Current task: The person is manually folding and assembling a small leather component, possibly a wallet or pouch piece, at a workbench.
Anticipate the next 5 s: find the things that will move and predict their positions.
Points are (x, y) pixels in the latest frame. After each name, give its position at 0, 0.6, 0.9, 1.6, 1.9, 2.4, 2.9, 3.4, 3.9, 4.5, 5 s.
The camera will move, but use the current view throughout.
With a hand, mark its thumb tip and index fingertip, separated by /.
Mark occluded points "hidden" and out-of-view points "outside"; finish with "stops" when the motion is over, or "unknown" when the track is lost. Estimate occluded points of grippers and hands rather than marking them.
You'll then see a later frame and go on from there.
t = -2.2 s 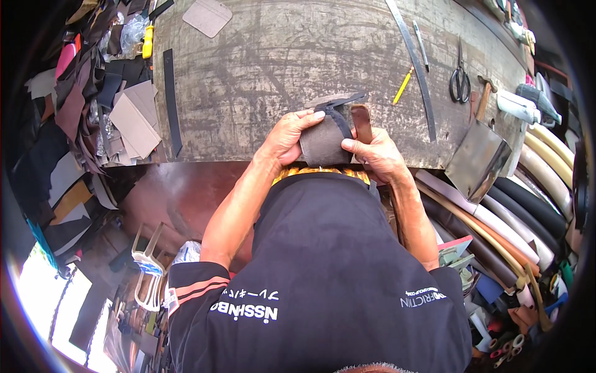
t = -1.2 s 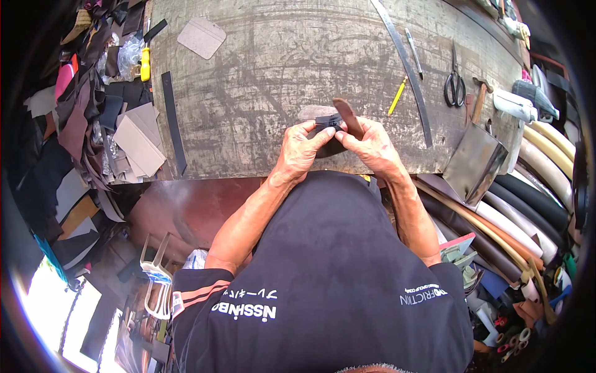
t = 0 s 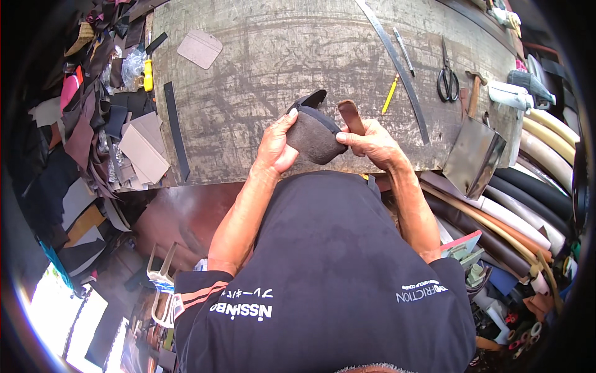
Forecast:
black leather zippered pouch piece: (313, 126) (314, 127) (312, 125) (316, 129) (304, 133) (311, 140) (325, 75) (322, 82) (319, 81) (313, 85) (317, 87)
brown-handled leather knife: (352, 119) (351, 118) (352, 120) (348, 114) (337, 117) (345, 109) (366, 115) (371, 117) stops
left hand: (291, 110)/(305, 109) (292, 114)/(308, 110) (299, 122)/(313, 115) (304, 127)/(316, 121) (283, 129)/(302, 120) (312, 130)/(312, 119) (318, 83)/(315, 83) (313, 95)/(312, 91) (308, 98)/(311, 86) (323, 110)/(321, 93) (328, 110)/(323, 94)
right hand: (339, 137)/(342, 141) (335, 135)/(338, 134) (336, 136)/(335, 131) (331, 130)/(329, 125) (321, 133)/(317, 123) (331, 127)/(327, 123) (357, 121)/(360, 118) (331, 103)/(331, 89) (328, 100)/(323, 89) (324, 89)/(321, 83) (332, 92)/(323, 83)

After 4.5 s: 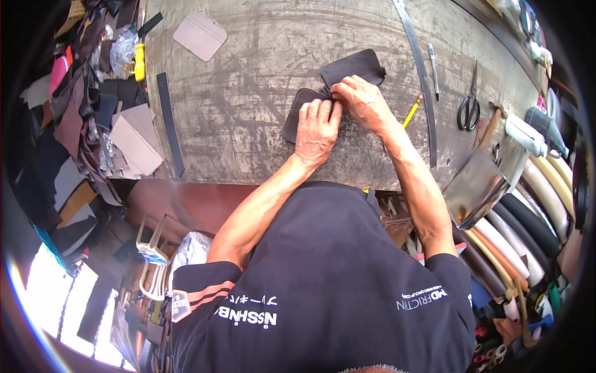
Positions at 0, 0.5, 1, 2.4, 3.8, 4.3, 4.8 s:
left hand: (334, 120)/(335, 103) (340, 120)/(337, 103) (339, 122)/(336, 105) (319, 86)/(317, 78) stops

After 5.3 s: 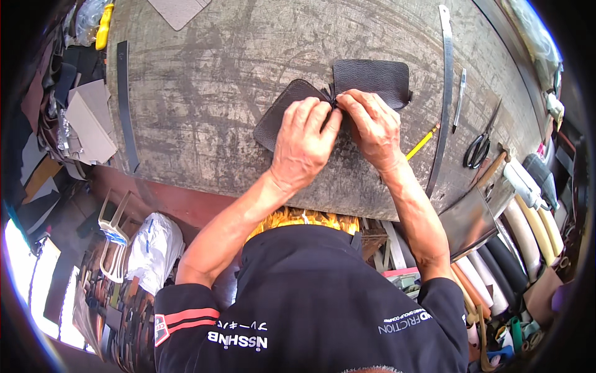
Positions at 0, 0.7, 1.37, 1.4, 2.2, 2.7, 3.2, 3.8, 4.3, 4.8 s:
black leather zippered pouch piece: (335, 99) (335, 95) (333, 96) (332, 95) (332, 93) (331, 92) (334, 90) (341, 83) (344, 81) (338, 84)
left hand: (330, 128)/(336, 111) (332, 134)/(336, 113) (332, 136)/(334, 116) (332, 136)/(334, 116) (331, 136)/(333, 115) (330, 134)/(334, 114) (312, 102)/(322, 85) (320, 90)/(324, 82) (322, 88)/(324, 80) (322, 85)/(325, 80)
right hand: (352, 115)/(345, 97) (347, 114)/(345, 96) (344, 114)/(340, 97) (344, 114)/(340, 98) (342, 112)/(339, 96) (342, 109)/(339, 93) stops

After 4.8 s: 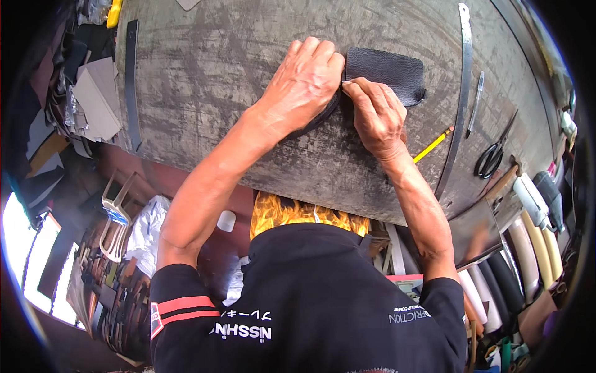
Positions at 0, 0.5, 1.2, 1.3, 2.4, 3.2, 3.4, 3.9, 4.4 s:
left hand: (332, 74)/(335, 69) (335, 77)/(343, 65) (338, 76)/(340, 64) (338, 79)/(337, 64) (335, 84)/(325, 76) stops

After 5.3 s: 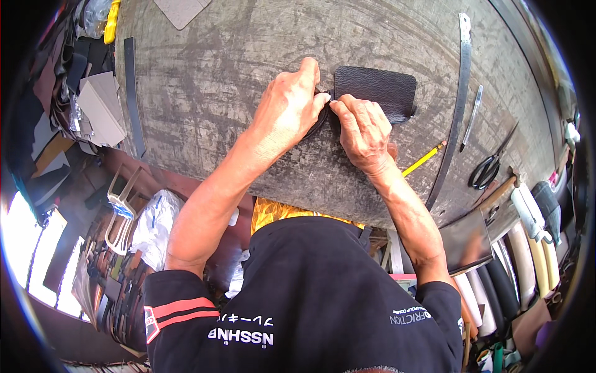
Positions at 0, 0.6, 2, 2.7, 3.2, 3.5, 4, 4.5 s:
black leather zippered pouch piece: (337, 91) (333, 95) (332, 96) (332, 96) (334, 96) (333, 97) (334, 96) (347, 82)
left hand: (327, 94)/(314, 82) (326, 94)/(306, 80) (324, 93)/(316, 85) (323, 96)/(320, 86) (324, 96)/(322, 86) (324, 93)/(320, 82) (328, 90)/(321, 82) (331, 80)/(325, 76)
right hand: (338, 116)/(337, 101) (338, 117)/(336, 102) (340, 117)/(338, 102) (343, 117)/(340, 100) (344, 113)/(340, 100) (342, 115)/(340, 101) (344, 114)/(341, 101) (350, 108)/(337, 94)

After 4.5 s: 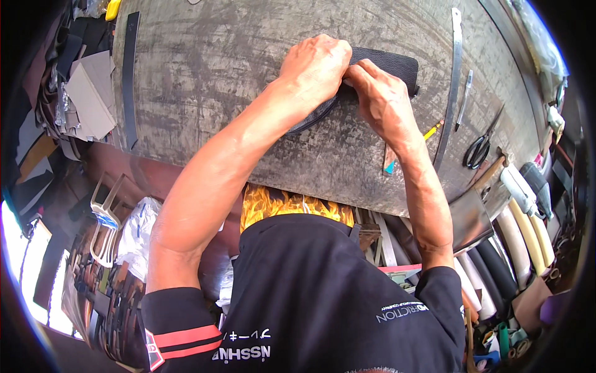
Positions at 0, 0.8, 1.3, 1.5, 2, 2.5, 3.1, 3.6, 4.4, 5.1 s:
black leather zippered pouch piece: (357, 62) (342, 88) (260, 41) (268, 72) (298, 71) (298, 71) (307, 69) (311, 72) stops
wooden-handled hammer: (491, 173) (491, 173) (491, 173) (491, 173) (487, 153) (519, 166) (351, 130) (329, 110) (335, 101) (362, 82)
left hand: (339, 62)/(332, 59) (325, 84)/(316, 70) (252, 57)/(251, 51) (267, 85)/(268, 80) (315, 108)/(313, 108) (286, 98)/(291, 91) (269, 47)/(277, 37) (281, 56)/(284, 48) (279, 63)/(281, 55) (287, 62)/(288, 58)
right hand: (358, 87)/(346, 74) (357, 104)/(354, 92) (413, 147)/(422, 138) (438, 173)/(446, 167) (481, 149)/(486, 158) (517, 158)/(518, 159) (340, 143)/(360, 121) (327, 125)/(346, 98) (331, 117)/(346, 84) (347, 99)/(363, 69)

